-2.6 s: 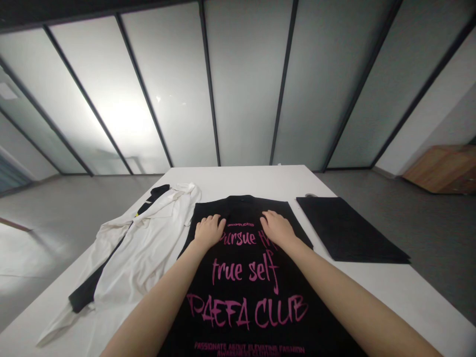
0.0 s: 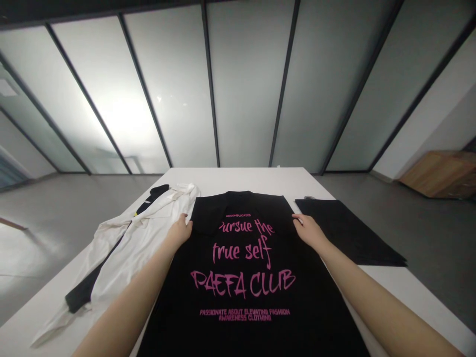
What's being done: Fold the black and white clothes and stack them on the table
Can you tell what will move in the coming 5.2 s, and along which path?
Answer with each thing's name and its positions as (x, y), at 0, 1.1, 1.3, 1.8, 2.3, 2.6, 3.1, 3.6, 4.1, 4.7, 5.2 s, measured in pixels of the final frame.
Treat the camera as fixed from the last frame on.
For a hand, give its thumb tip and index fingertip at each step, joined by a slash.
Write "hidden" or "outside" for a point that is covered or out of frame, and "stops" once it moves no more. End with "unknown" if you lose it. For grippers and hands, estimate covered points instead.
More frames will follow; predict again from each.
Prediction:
black T-shirt with pink lettering: (243, 268) (240, 258) stops
left hand: (191, 222)/(187, 218) (197, 203)/(200, 197) (201, 207)/(201, 200) (209, 225)/(209, 218) (220, 262)/(219, 243) (220, 269)/(218, 248) (216, 253)/(214, 236) (237, 278)/(241, 258) (233, 217)/(235, 216) (197, 219)/(199, 215) (192, 219)/(197, 215)
right hand: (293, 220)/(289, 217) (286, 198)/(279, 194) (279, 204)/(278, 196) (274, 222)/(273, 214) (265, 257)/(262, 242) (273, 260)/(273, 243) (277, 246)/(278, 232) (262, 262)/(254, 264) (249, 216)/(246, 216) (287, 217)/(288, 215) (308, 218)/(298, 213)

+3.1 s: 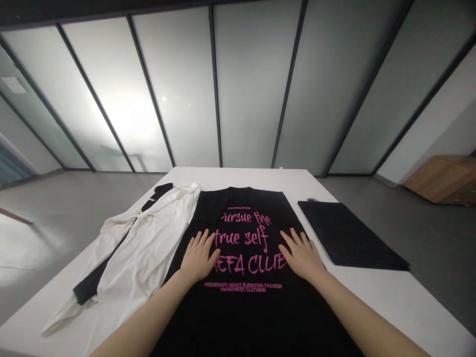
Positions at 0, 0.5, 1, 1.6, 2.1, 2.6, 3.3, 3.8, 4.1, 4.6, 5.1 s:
left hand: (219, 252)/(216, 235) (239, 277)/(243, 257) (236, 217)/(239, 216) (200, 218)/(202, 214) (195, 217)/(200, 214) (187, 215)/(197, 211) (188, 216)/(195, 209) (189, 215)/(196, 210) (189, 215)/(196, 211) (190, 215)/(197, 212) (191, 215)/(199, 213)
right hand: (279, 247)/(281, 233) (265, 262)/(257, 263) (252, 217)/(249, 216) (290, 218)/(291, 216) (311, 220)/(301, 214) (311, 217)/(297, 210) (303, 219)/(297, 214) (302, 219)/(296, 215) (300, 218)/(296, 215) (299, 217)/(296, 216) (304, 219)/(298, 216)

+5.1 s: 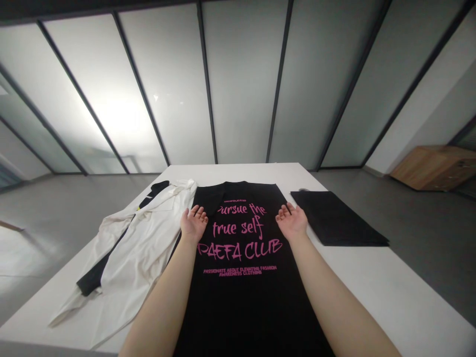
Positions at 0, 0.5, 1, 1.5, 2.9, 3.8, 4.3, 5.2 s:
left hand: (189, 209)/(196, 207) (194, 207)/(201, 207) (202, 207)/(206, 208) (213, 209)/(214, 212) (226, 219)/(227, 222) (225, 219)/(226, 223) (225, 220)/(227, 223) (251, 223)/(254, 224)
right hand: (295, 206)/(290, 205) (298, 208)/(290, 206) (296, 207)/(289, 205) (292, 205)/(286, 205) (269, 209)/(270, 209) (272, 208)/(269, 210) (288, 219)/(295, 213) (295, 235)/(291, 228)

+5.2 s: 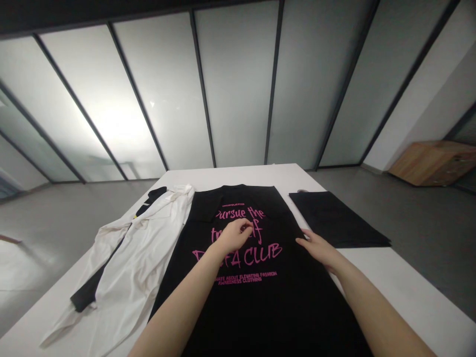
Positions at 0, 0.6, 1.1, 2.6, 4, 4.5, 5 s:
black T-shirt with pink lettering: (239, 255) (239, 254) (238, 254) (228, 260) (226, 260) (227, 255) (225, 250)
left hand: (250, 228)/(253, 228) (292, 217)/(288, 211) (279, 218)/(277, 209) (243, 202)/(236, 195) (237, 207)/(241, 206) (237, 203)/(241, 203) (237, 201)/(240, 199)
right hand: (295, 238)/(291, 231) (290, 251)/(280, 230) (289, 254)/(278, 231) (276, 335)/(242, 307) (250, 292)/(236, 275) (249, 297)/(234, 279) (248, 302)/(239, 264)

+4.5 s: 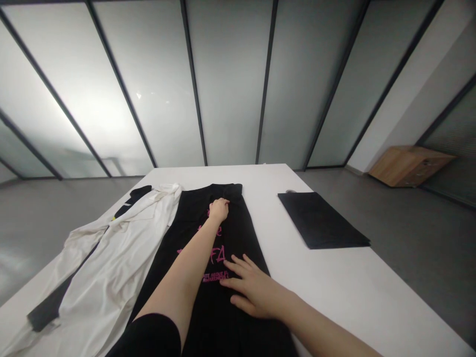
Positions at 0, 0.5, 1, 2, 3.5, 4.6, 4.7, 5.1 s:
left hand: (226, 204)/(230, 203) (226, 202)/(229, 200) (226, 203)/(228, 200) (224, 202)/(226, 202) (259, 251)/(252, 233) (288, 342)/(291, 321) (286, 332)/(282, 314) (289, 351)/(274, 323)
right hand: (233, 303)/(219, 284) (232, 308)/(224, 268) (248, 325)/(235, 330) outside/(221, 286) (260, 242)/(253, 251) (253, 231)/(247, 223) (245, 230)/(240, 222) (234, 228)/(229, 217)

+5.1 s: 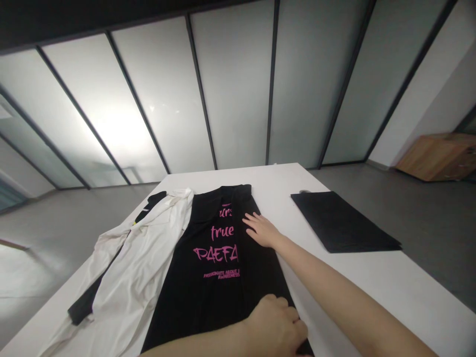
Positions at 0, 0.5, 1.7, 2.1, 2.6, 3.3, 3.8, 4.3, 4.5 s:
black T-shirt with pink lettering: (224, 257) (224, 257) (224, 257) (223, 257) (226, 264) (227, 264) (228, 272) (232, 282) (232, 280)
left hand: outside/(294, 331) outside/(295, 346) (296, 300)/(288, 265) (289, 295)/(289, 291) (296, 320)/(301, 315) (275, 243)/(273, 237) (285, 267)/(279, 264) (298, 301)/(290, 294) (296, 296)/(295, 285)
right hand: (247, 231)/(242, 220) (248, 230)/(244, 221) (262, 212)/(259, 213) (267, 209)/(265, 212) (263, 211)/(260, 213) (274, 207)/(269, 210) (264, 215)/(261, 215) (264, 221)/(263, 212) (266, 213)/(267, 203)

